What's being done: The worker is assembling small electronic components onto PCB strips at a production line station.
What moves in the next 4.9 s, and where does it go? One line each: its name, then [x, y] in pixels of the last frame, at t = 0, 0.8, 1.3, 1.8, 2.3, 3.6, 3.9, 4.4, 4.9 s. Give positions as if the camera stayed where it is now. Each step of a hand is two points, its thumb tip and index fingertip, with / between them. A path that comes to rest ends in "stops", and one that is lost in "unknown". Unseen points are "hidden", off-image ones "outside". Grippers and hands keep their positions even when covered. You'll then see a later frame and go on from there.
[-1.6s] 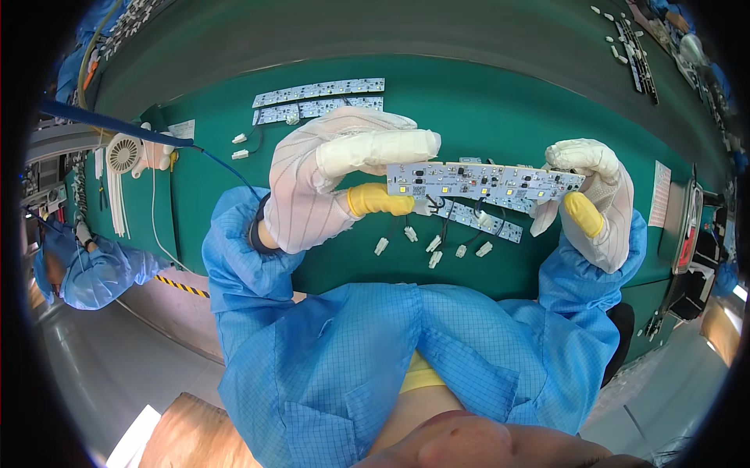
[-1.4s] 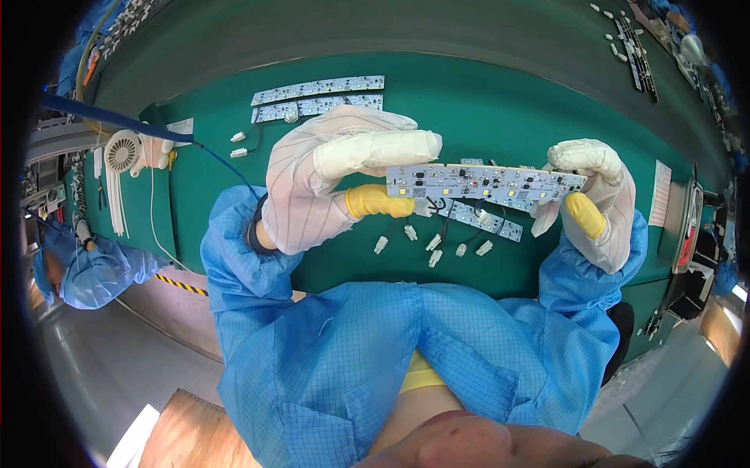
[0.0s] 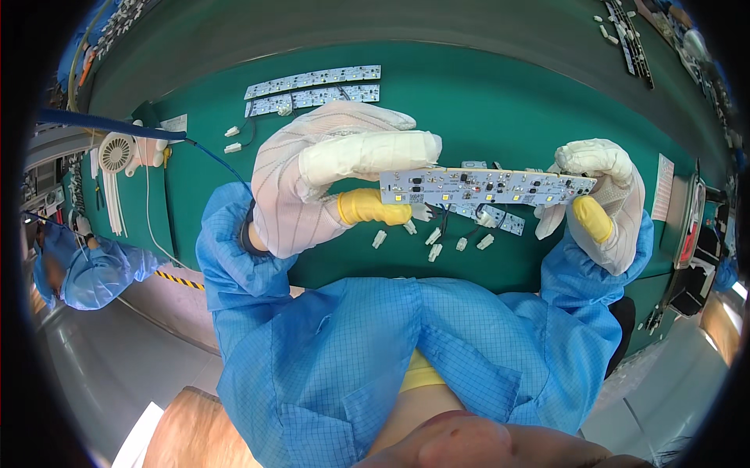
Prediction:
short white LED circuit strip with wires: [487, 187] [485, 183] [485, 178] [487, 182] [486, 180] [504, 170] [509, 162] [484, 157] [475, 150]
left hand: [402, 233]/[420, 149] [402, 235]/[418, 146] [404, 221]/[410, 132] [402, 224]/[411, 136] [401, 219]/[410, 130] [394, 179]/[393, 104] [396, 159]/[390, 95] [396, 190]/[395, 116] [395, 139]/[399, 80]
right hand: [585, 209]/[566, 145] [574, 205]/[560, 146] [576, 206]/[560, 145] [579, 205]/[561, 144] [574, 206]/[559, 147] [601, 217]/[546, 140] [604, 226]/[536, 133] [622, 211]/[543, 122] [581, 203]/[541, 136]

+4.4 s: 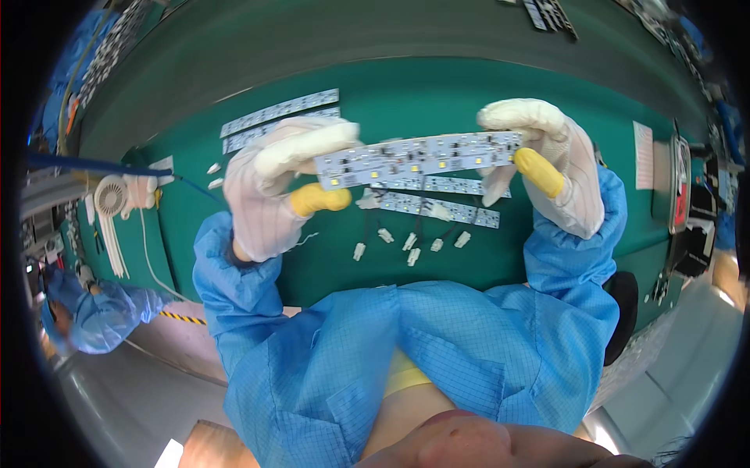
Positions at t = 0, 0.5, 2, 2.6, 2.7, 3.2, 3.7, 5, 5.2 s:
short white LED circuit strip with wires: [420, 157] [416, 152] [255, 98] [272, 106] [251, 108] stops
bunch of wired LED circuit strips: [546, 14] [546, 14] [546, 14] [546, 14] [546, 14] outside [434, 14] [439, 162] [439, 162]
long white LED circuit strip with wires: hidden hidden hidden hidden hidden hidden hidden [399, 146] [406, 131]
left hand: [352, 201]/[343, 134] [350, 155]/[346, 101] [224, 98]/[236, 83] [264, 128]/[266, 101] [265, 129]/[267, 101] unknown
right hand: [574, 181]/[488, 112] [532, 182]/[486, 126] [439, 172]/[423, 127] [473, 47]/outside [478, 25]/outside outside [485, 68]/[468, 39] [477, 150]/[485, 95] [531, 131]/[516, 70]

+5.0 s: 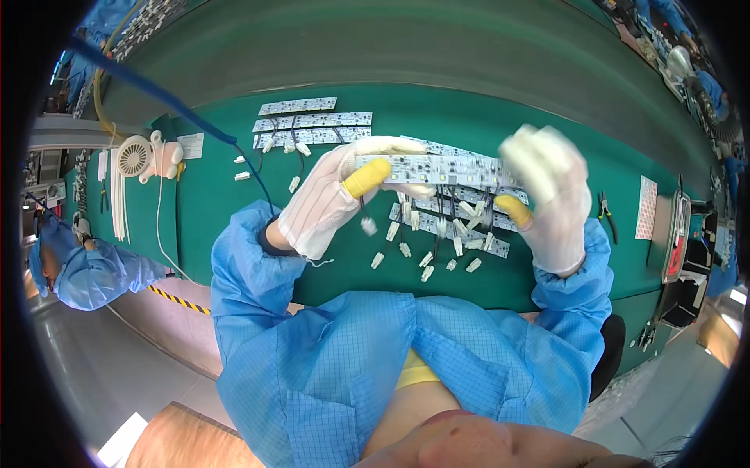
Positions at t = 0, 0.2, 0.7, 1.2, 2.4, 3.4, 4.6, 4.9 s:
long white LED circuit strip with wires: [443, 170] [449, 156] [455, 157] [454, 165] [481, 165] [478, 151] [439, 149] [451, 143]
left hand: [383, 163]/[412, 144] [386, 169]/[397, 141] [381, 196]/[380, 136] [381, 209]/[379, 143] [358, 174]/[357, 123] [347, 150]/[343, 104] [363, 163]/[364, 114] [356, 128]/[354, 89]
right hand: [504, 185]/[520, 139] [555, 175]/[548, 120] [590, 180]/[549, 130] [598, 187]/[560, 133] [608, 213]/[557, 150] [607, 209]/[549, 138] [585, 181]/[541, 125] [601, 214]/[542, 138]

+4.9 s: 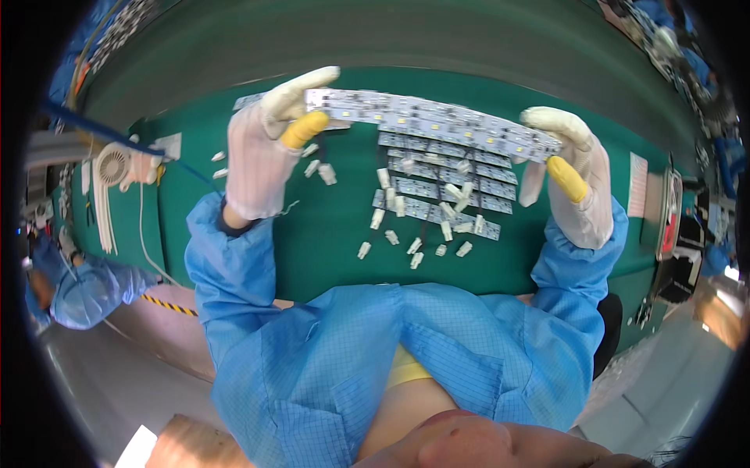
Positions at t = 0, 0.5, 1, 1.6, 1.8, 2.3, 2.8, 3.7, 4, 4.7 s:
long white LED circuit strip with wires: [434, 118] [431, 124] [423, 112] [431, 116] [432, 116] [298, 81] [288, 83] stops
left hand: [333, 112]/[330, 71] [318, 105]/[312, 76] [326, 135]/[344, 109] [313, 105]/[334, 100] [321, 112]/[344, 105] [238, 85]/[247, 74] [352, 107]/[355, 69] [370, 171]/[363, 113] [365, 180]/[360, 111] [358, 180]/[349, 110]
right hand: [598, 189]/[530, 114] [581, 184]/[524, 117] [570, 142]/[519, 103] [581, 147]/[524, 137] [577, 136]/[526, 121] [505, 129]/[493, 93] [499, 138]/[502, 132] [571, 141]/[540, 97] [576, 149]/[542, 107] [584, 160]/[548, 108]

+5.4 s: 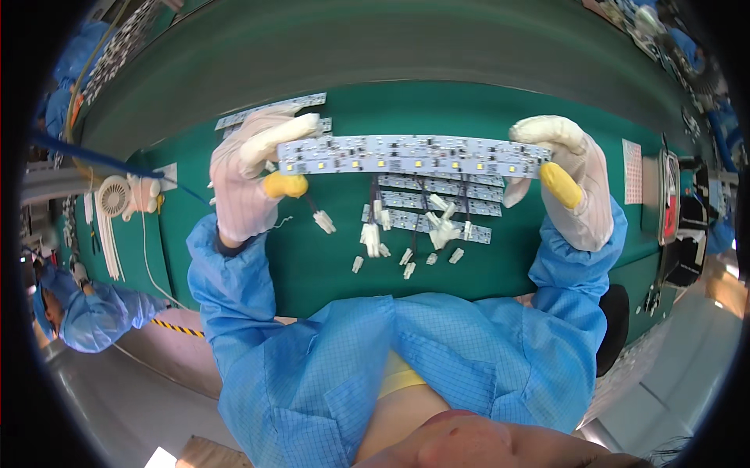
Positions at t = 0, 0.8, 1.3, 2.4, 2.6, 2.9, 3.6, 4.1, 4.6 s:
long white LED circuit strip with wires: [415, 154] [417, 148] [394, 151] [394, 143] [393, 149] [400, 136] [412, 141] [411, 143] [422, 157]
left hand: [319, 176]/[307, 119] [305, 152]/[301, 109] [328, 200]/[318, 128] [318, 170]/[310, 120] [323, 183]/[314, 126] [312, 144]/[306, 100] [310, 135]/[299, 100] [305, 136]/[306, 103] [313, 142]/[319, 116]
right hand: [565, 180]/[516, 125] [602, 206]/[518, 126] [560, 163]/[507, 109] [550, 160]/[504, 108] [548, 152]/[504, 106] [549, 178]/[503, 123] [570, 186]/[512, 126] [574, 187]/[510, 129] [559, 198]/[504, 142]

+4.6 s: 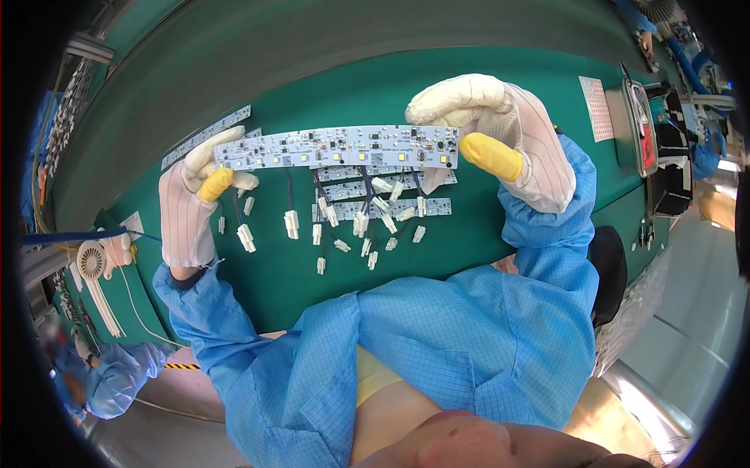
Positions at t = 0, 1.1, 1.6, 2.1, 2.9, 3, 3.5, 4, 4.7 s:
left hand: [234, 161]/[239, 132] [216, 168]/[218, 134] [216, 169]/[225, 139] [218, 174]/[229, 142] [201, 180]/[203, 138] [200, 180]/[200, 138] [200, 183]/[199, 140] [194, 186]/[199, 140] [192, 193]/[184, 143]
right hand: [486, 153]/[419, 105] [485, 142]/[422, 105] [456, 155]/[391, 112] [459, 182]/[400, 122] [447, 192]/[398, 121] [453, 190]/[400, 120] [457, 192]/[417, 126] [460, 190]/[411, 112] [467, 176]/[436, 120]

